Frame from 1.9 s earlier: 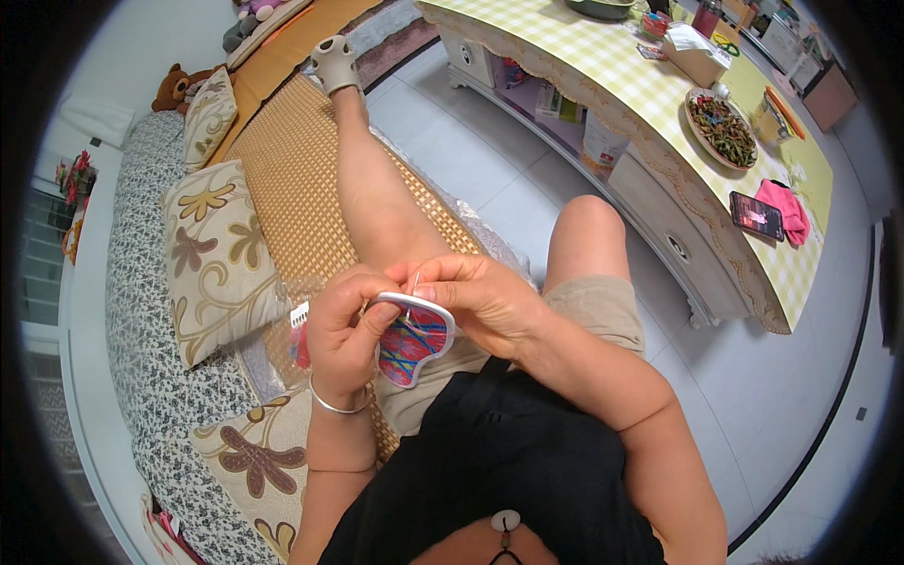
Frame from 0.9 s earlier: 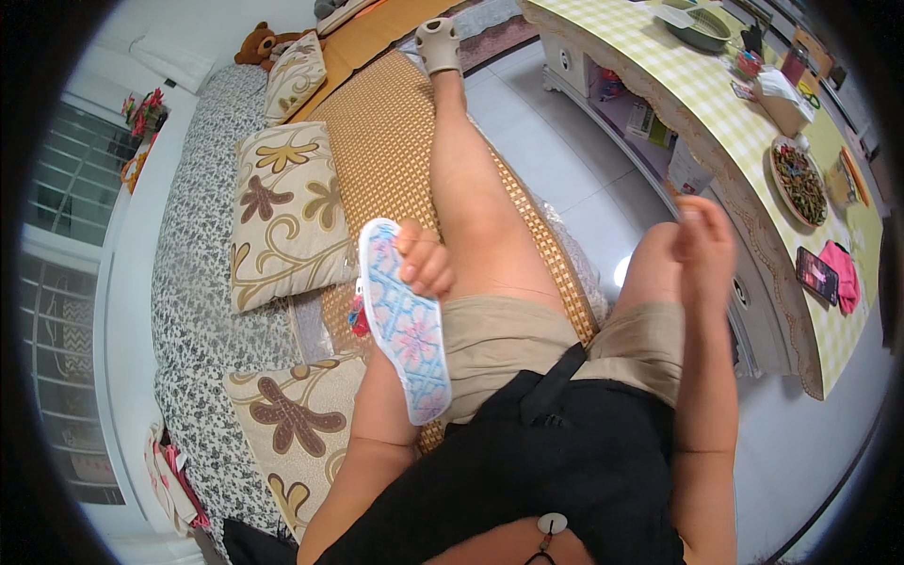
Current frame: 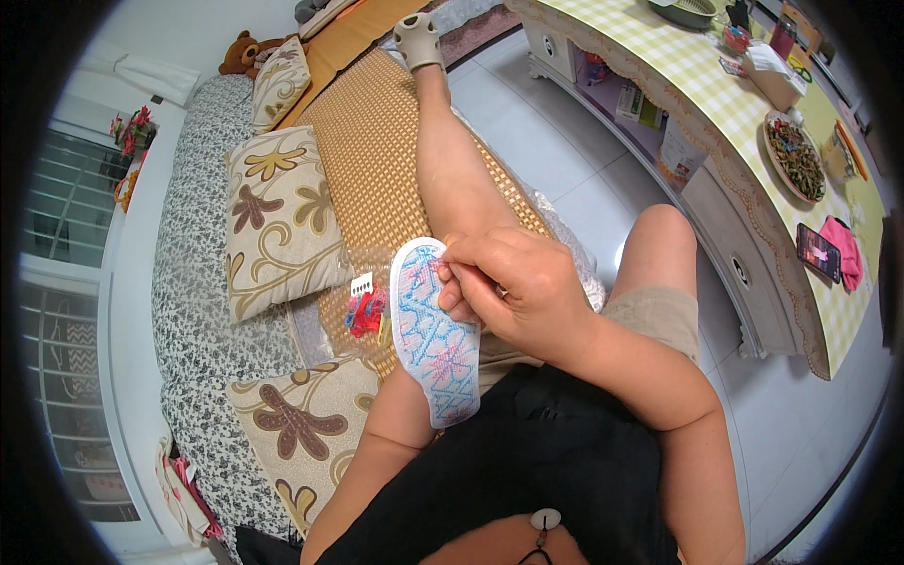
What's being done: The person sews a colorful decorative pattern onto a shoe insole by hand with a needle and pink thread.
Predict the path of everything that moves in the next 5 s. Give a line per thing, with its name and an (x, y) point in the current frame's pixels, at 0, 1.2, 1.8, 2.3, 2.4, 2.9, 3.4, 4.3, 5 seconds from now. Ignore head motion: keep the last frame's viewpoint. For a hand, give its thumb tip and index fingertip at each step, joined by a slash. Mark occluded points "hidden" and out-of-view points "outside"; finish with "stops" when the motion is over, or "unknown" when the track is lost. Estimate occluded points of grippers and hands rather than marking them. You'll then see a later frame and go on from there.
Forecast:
colorful embroidered shoe insole: (435, 336) (478, 340) (480, 342) (455, 345) (453, 346) (448, 348) (451, 350) (476, 315) (390, 263)
sewing needle with pink thread: (439, 261) hidden hidden (468, 276) (468, 277) (466, 286) (475, 290) (504, 222) (800, 247)
left hand: (428, 263)/(442, 274) (488, 260)/(492, 262) (496, 266)/(499, 265) (465, 265)/(475, 286) (468, 268)/(479, 289) (474, 275)/(484, 296) (465, 274)/(476, 293) (480, 229)/(483, 227) (338, 221)/(340, 224)
right hand: (468, 263)/(457, 256) (512, 249)/(500, 247) (524, 255)/(517, 253) (477, 281)/(491, 276) (476, 283)/(492, 281) (479, 293)/(496, 289) (485, 286)/(497, 285) (523, 228)/(524, 214) (824, 251)/(826, 241)

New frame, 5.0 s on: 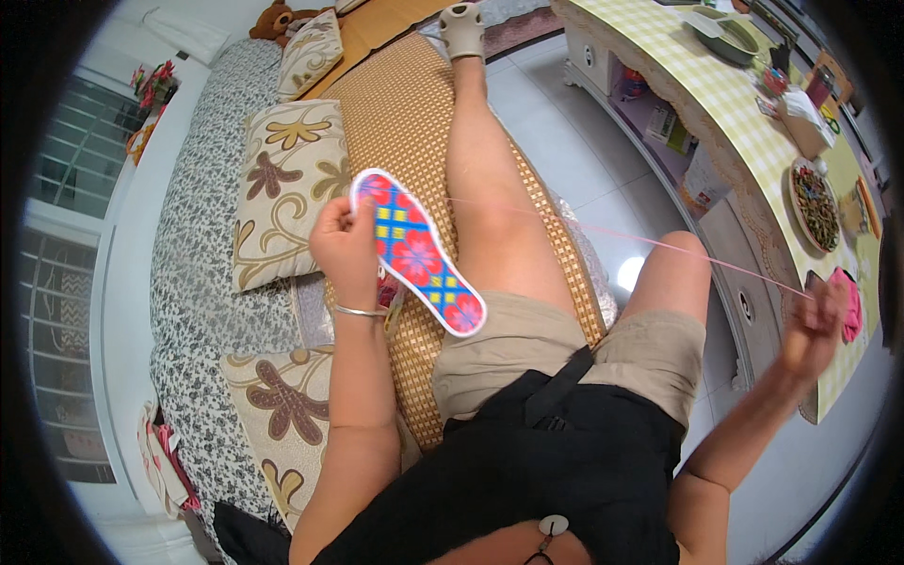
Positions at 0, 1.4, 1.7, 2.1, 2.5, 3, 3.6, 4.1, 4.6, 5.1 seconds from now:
colorful embroidered shoe insole: (415, 251) (527, 317) (525, 327) (523, 350) (532, 356) (544, 344) (557, 285) (588, 284) (603, 283) (608, 285)
sewing needle with pink thread: (811, 295) (529, 241) (532, 243) hidden hidden hidden hidden hidden hidden hidden
left hand: (367, 200)/(368, 204) (514, 247)/(507, 250) (512, 259)/(503, 257) (504, 249)/(490, 270) (521, 263)/(509, 280) (535, 255)/(517, 273) (525, 232)/(523, 234) (578, 233)/(574, 232) (602, 232)/(599, 229) (609, 233)/(605, 232)
right hand: (832, 303)/(834, 294) (550, 255)/(552, 243) (545, 266)/(553, 260) (536, 276)/(550, 275) (540, 278)/(557, 277) (571, 276)/(590, 271) (612, 230)/(604, 231) (599, 230)/(591, 236) (626, 225)/(616, 228) (630, 225)/(619, 228)

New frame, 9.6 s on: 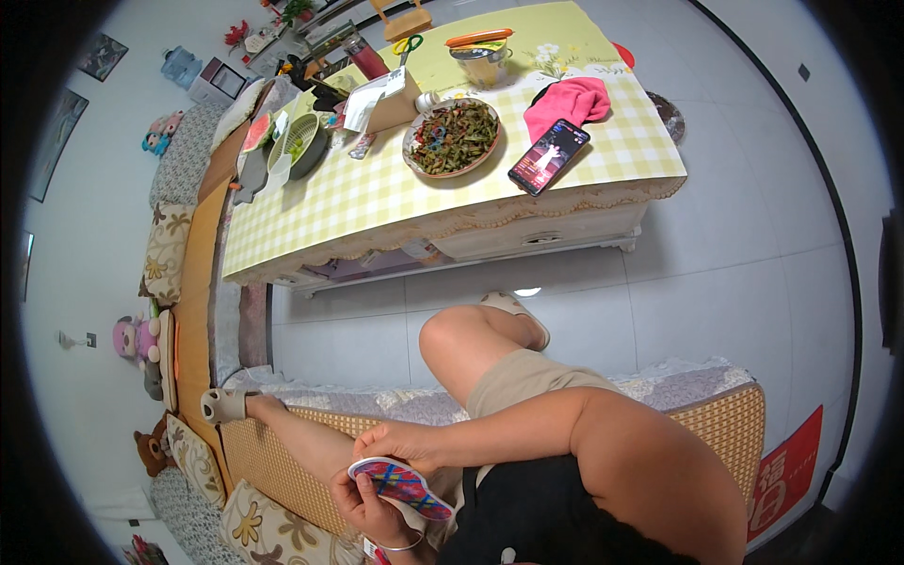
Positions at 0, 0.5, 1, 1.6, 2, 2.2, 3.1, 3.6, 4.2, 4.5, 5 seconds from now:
colorful embroidered shoe insole: (400, 484) (404, 500) (410, 508) (413, 510) (412, 515) (399, 517) (368, 521) (386, 525) (376, 554) (380, 561) (380, 562)
sewing needle with pink thread: hidden hidden hidden hidden (368, 492) (339, 445) (609, 196) (366, 436) (332, 528) (333, 549) (333, 548)
left hand: (359, 474)/(360, 474) (362, 499)/(363, 497) (376, 511)/(376, 508) (380, 509)/(380, 508) (377, 518)/(377, 515) (353, 514)/(356, 515) (319, 507)/(322, 508) (339, 508)/(342, 508) (327, 538)/(342, 538) (339, 537)/(353, 537) (343, 537)/(356, 537)
right hand: (355, 457)/(357, 461) (352, 483)/(356, 485) (361, 498)/(366, 498) (371, 506)/(372, 504) (360, 480)/(365, 484) (343, 429)/(344, 439) (607, 188)/(611, 192) (366, 430)/(362, 430) (343, 519)/(333, 520) (346, 537)/(332, 542) (344, 538)/(332, 542)

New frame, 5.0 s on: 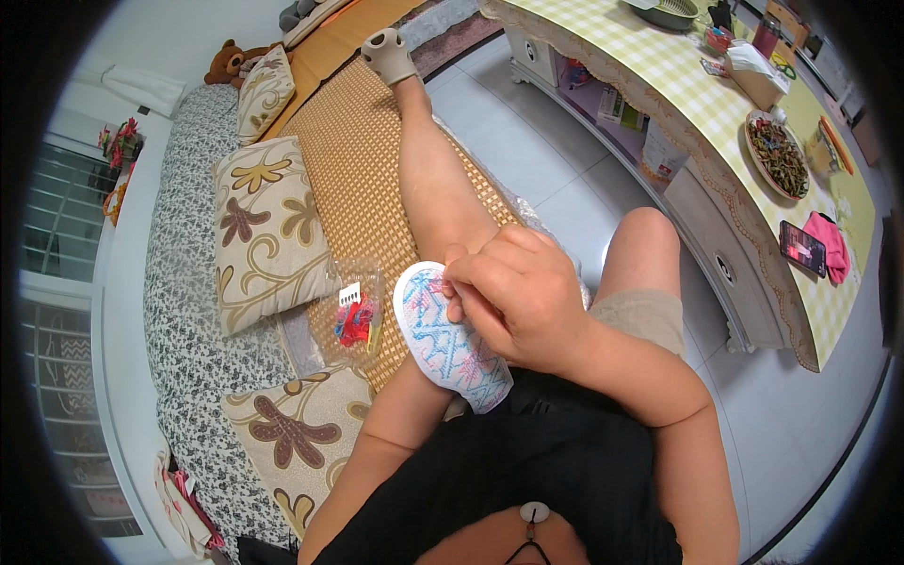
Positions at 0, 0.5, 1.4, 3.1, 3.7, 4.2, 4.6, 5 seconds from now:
colorful embroidered shoe insole: (449, 340) (491, 333) (464, 337) (494, 337) (490, 334) (486, 333) (395, 276) (438, 283)
sewing needle with pink thread: (442, 278) (453, 278) (470, 278) hidden hidden (494, 262) (721, 234) (776, 215)
left hand: (445, 275)/(458, 289) (493, 266)/(495, 271) (465, 266)/(474, 283) (506, 272)/(504, 274) (496, 269)/(493, 274) (493, 263)/(492, 266) (358, 220)/(356, 229) (389, 226)/(389, 235)
right hand: (468, 280)/(462, 271) (520, 255)/(510, 257) (487, 279)/(483, 276) (523, 259)/(515, 258) (525, 260)/(520, 261) (514, 265)/(513, 248) (768, 224)/(766, 216) (780, 220)/(785, 208)

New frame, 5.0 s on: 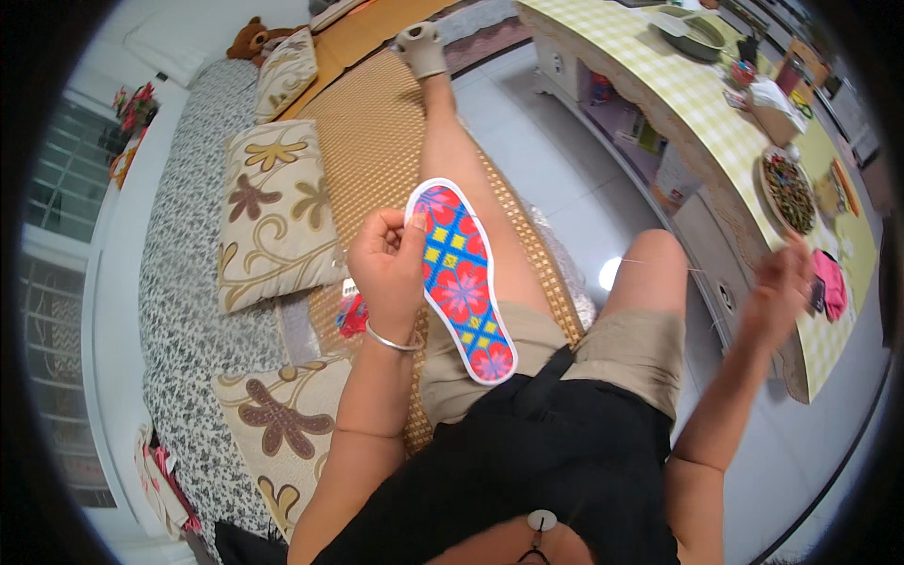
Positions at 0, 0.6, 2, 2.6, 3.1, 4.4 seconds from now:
colorful embroidered shoe insole: (459, 280) (512, 317) (516, 302) (535, 329) (322, 312) (458, 333)
sewing needle with pink thread: (785, 249) (510, 243) (526, 259) (544, 267) (765, 277) (490, 259)
left hand: (416, 216)/(414, 226) (488, 249)/(480, 254) (508, 260)/(500, 259) (530, 297)/(527, 293) (275, 241)/(289, 246) (459, 266)/(470, 268)
right hand: (789, 254)/(794, 243) (528, 259)/(532, 243) (533, 267)/(545, 259) (549, 260)/(542, 257) (771, 265)/(773, 262) (506, 262)/(501, 252)

